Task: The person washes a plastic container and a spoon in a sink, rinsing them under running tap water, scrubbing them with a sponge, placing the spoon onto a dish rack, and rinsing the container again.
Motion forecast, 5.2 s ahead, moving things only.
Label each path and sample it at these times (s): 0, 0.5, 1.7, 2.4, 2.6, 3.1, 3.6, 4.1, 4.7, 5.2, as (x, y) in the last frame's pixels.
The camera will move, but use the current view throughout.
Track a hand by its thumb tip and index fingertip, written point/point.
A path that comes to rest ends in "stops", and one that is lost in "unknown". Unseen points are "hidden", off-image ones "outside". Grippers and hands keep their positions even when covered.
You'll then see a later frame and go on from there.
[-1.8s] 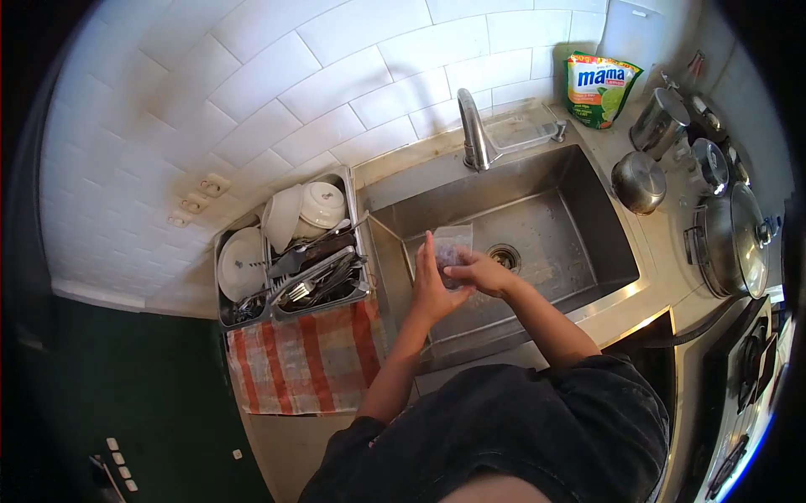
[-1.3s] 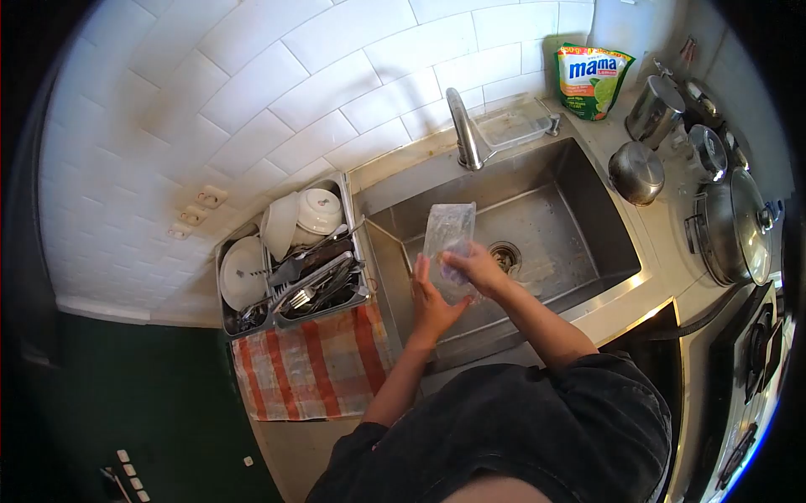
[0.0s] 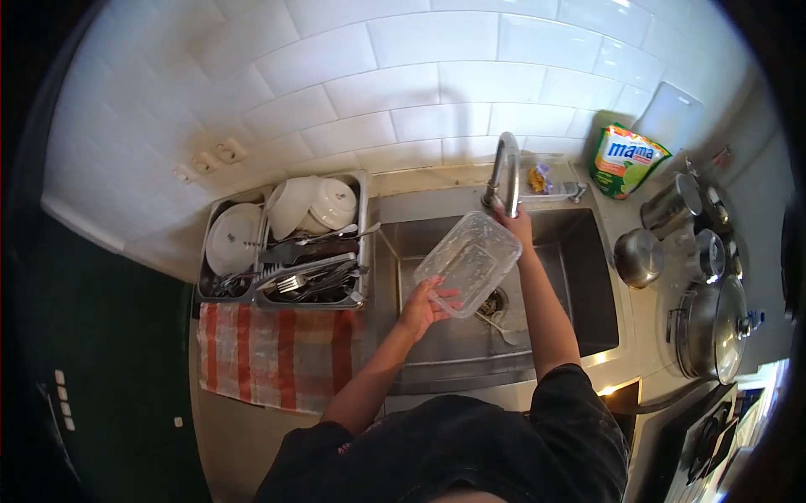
clear plastic container: (469, 263) (473, 261) (474, 263) (474, 264) (475, 264) (473, 263) (460, 265) (456, 267) (520, 260) (505, 276)
left hand: (430, 278)/(444, 279) (432, 273)/(448, 277) (432, 277)/(452, 277) (432, 278)/(449, 277) (433, 278)/(449, 277) (436, 281)/(442, 275) (452, 287)/(431, 274) (456, 294)/(439, 260) (507, 262)/(525, 234) (486, 285)/(497, 246)
right hand: (497, 208)/(503, 203) (497, 212)/(508, 202) (510, 201)/(507, 208) (512, 201)/(507, 206) (512, 201)/(506, 206) (510, 202)/(505, 207) (495, 235)/(489, 243) (474, 248)/(470, 257) (543, 256)/(545, 248) (508, 304)/(523, 262)

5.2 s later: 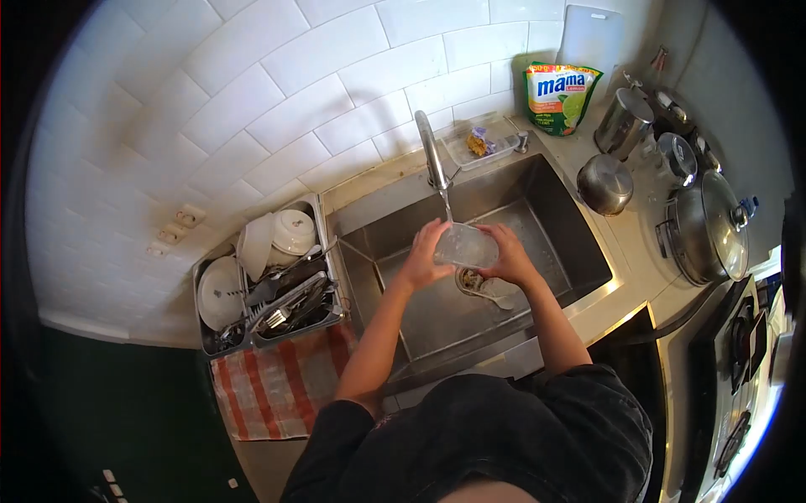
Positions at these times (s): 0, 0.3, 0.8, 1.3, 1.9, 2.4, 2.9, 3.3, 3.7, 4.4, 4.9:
clear plastic container: (466, 246) (441, 247) (457, 264) (441, 235) (461, 248) (486, 256) (447, 266) (419, 269) (454, 238) (465, 231) (492, 213)
left hand: (451, 261)/(447, 220) (440, 264)/(411, 228) (455, 273)/(423, 240) (413, 252)/(420, 252) (412, 260)/(433, 261) (442, 266)/(448, 265) (401, 276)/(408, 279) (371, 283)/(379, 284) (416, 272)/(416, 264) (446, 245)/(444, 237) (462, 213)/(462, 214)
right hand: (481, 272)/(480, 228) (462, 275)/(456, 237) (432, 242)/(435, 240) (476, 217)/(477, 210) (480, 232)/(482, 219) (523, 228)/(518, 230) (488, 237)/(478, 241) (459, 237)/(448, 244) (488, 232)/(483, 214) (470, 256)/(479, 213) (499, 251)/(511, 210)

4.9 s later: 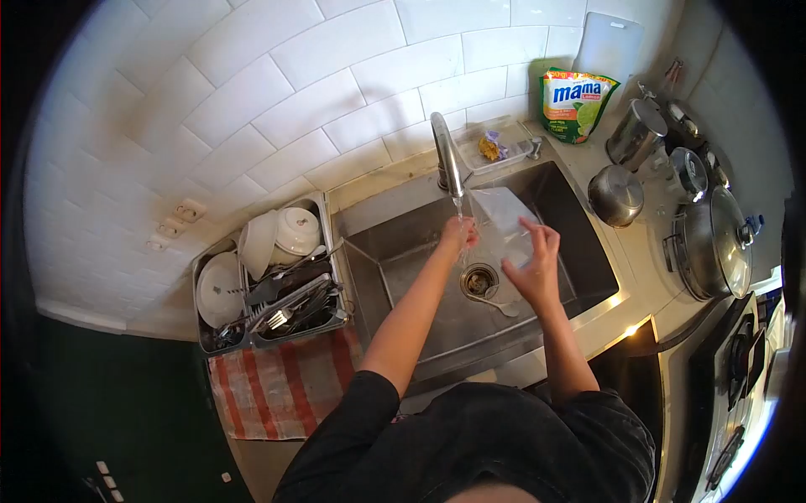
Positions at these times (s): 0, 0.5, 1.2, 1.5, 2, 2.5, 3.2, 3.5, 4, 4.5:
clear plastic container: (506, 223) (477, 241) (430, 252) (429, 271) (463, 272) (502, 247) (409, 259) (454, 262) (505, 251) (444, 227)
left hand: (472, 219)/(471, 219) (443, 233)/(431, 215) (406, 266)/(390, 251) (406, 278)/(394, 278) (437, 263)/(431, 257) (495, 227)/(482, 197) (377, 255)/(381, 256) (421, 247)/(416, 243) (485, 252)/(475, 220) (414, 232)/(414, 241)
right hand: (511, 261)/(525, 221) (515, 248)/(518, 213) (450, 283)/(452, 269) (465, 299)/(463, 285) (491, 279)/(490, 281) (528, 236)/(520, 238) (436, 227)/(430, 231) (484, 233)/(472, 232) (535, 235)/(528, 244) (484, 233)/(480, 225)

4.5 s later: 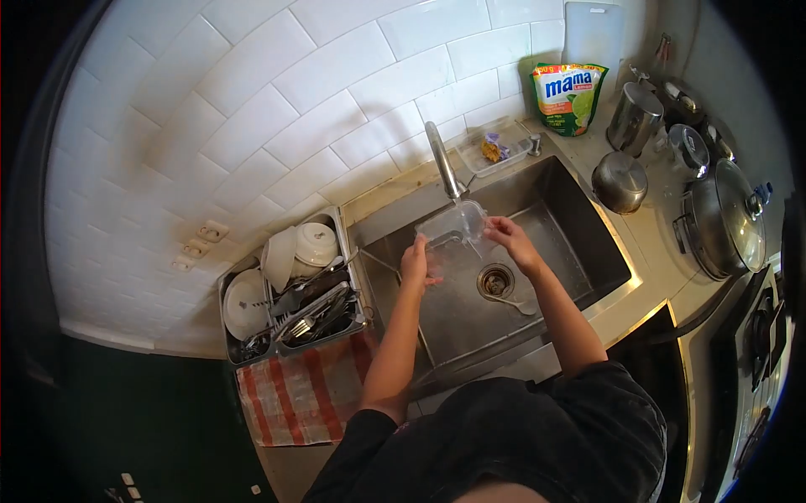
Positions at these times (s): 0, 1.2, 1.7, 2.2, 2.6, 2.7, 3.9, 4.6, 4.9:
clear plastic container: (451, 229) (455, 249) (434, 254) (474, 256) (477, 259) (475, 256) (498, 253) (449, 241) (463, 232)
left hand: (423, 236)/(426, 245) (448, 275)/(426, 264) (400, 273)/(427, 273) (428, 265)/(442, 258) (444, 260)/(443, 255) (437, 259)/(436, 256) (467, 271)/(467, 259) (433, 259)/(420, 241) (437, 264)/(424, 241)
right hand: (488, 231)/(485, 224) (484, 235)/(485, 238) (447, 220)/(448, 226) (505, 250)/(497, 249) (507, 254)/(504, 240) (505, 258)/(501, 243) (533, 231)/(534, 225) (477, 261)/(478, 238) (501, 240)/(498, 213)

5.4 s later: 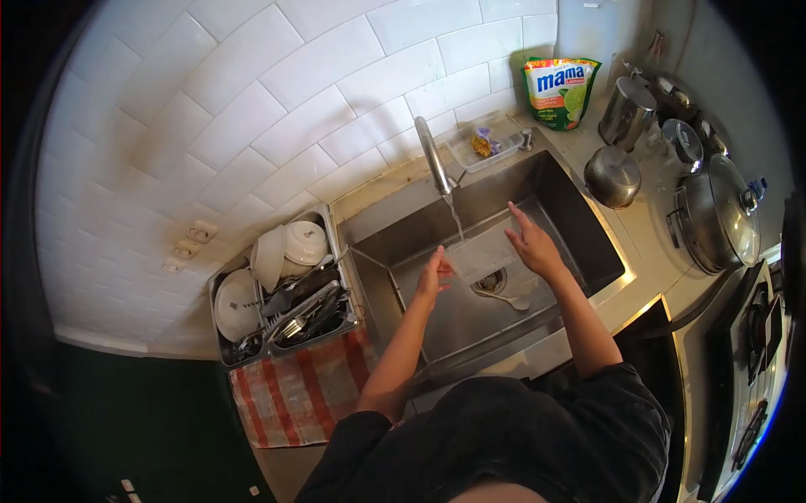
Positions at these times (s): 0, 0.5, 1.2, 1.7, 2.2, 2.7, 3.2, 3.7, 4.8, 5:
clear plastic container: (481, 254) (446, 262) (483, 225) (463, 243) (481, 253) (461, 273) (471, 226) (489, 222) (486, 233) (472, 237)
white plastic spoon: (510, 299) (510, 299) (510, 299) (510, 299) (510, 299) (510, 299) (510, 299) (505, 300) (520, 253) (515, 241)
left hand: (443, 252)/(448, 260) (441, 256)/(423, 257) (490, 222)/(476, 191) (433, 252)/(437, 251) (443, 266)/(464, 271) (454, 268)/(437, 263) (481, 241)/(459, 218) (449, 236)/(454, 228) (458, 228)/(450, 215) (440, 241)/(438, 242)
right hand: (507, 234)/(513, 205) (444, 231)/(445, 224) (486, 235)/(482, 233) (475, 285)/(471, 269) (460, 292)/(460, 281) (450, 243)/(451, 248) (516, 240)/(525, 247) (523, 310)/(527, 296) (530, 235)/(527, 233) (530, 234)/(527, 229)

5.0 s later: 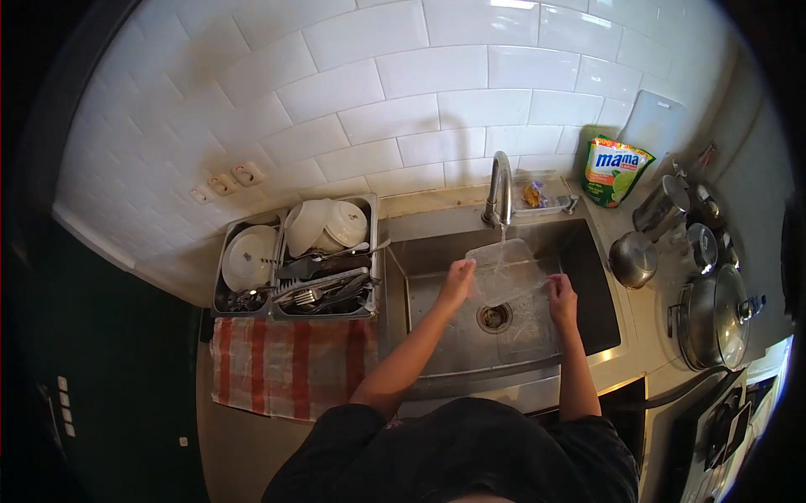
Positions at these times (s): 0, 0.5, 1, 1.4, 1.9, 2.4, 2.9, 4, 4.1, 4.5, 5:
clear plastic container: (504, 272) (434, 309) (431, 334) (441, 339) (401, 323) (250, 254) stops
white plastic spoon: (544, 284) (489, 266) (464, 285) (489, 271) (466, 260) (483, 290) (478, 269) (501, 264) (504, 261) (493, 266) (490, 268)
left hand: (477, 265)/(471, 266) (445, 347)/(439, 314) (435, 376)/(440, 350) (431, 388)/(441, 365) (370, 382)/(368, 357) (240, 269)/(221, 241) (248, 258)/(241, 240) (499, 265)/(503, 261) (503, 265)/(507, 258) (500, 261)/(494, 266) (506, 258)/(500, 260)
right hand: (553, 285)/(551, 280) (490, 257)/(486, 255) (491, 272)/(483, 268) (492, 253)/(489, 264) (487, 254)/(483, 245) (496, 249)/(493, 252) (489, 256)/(484, 253) (512, 300)/(514, 304) (510, 323)/(512, 324) (504, 324)/(501, 321) (518, 293)/(513, 288)

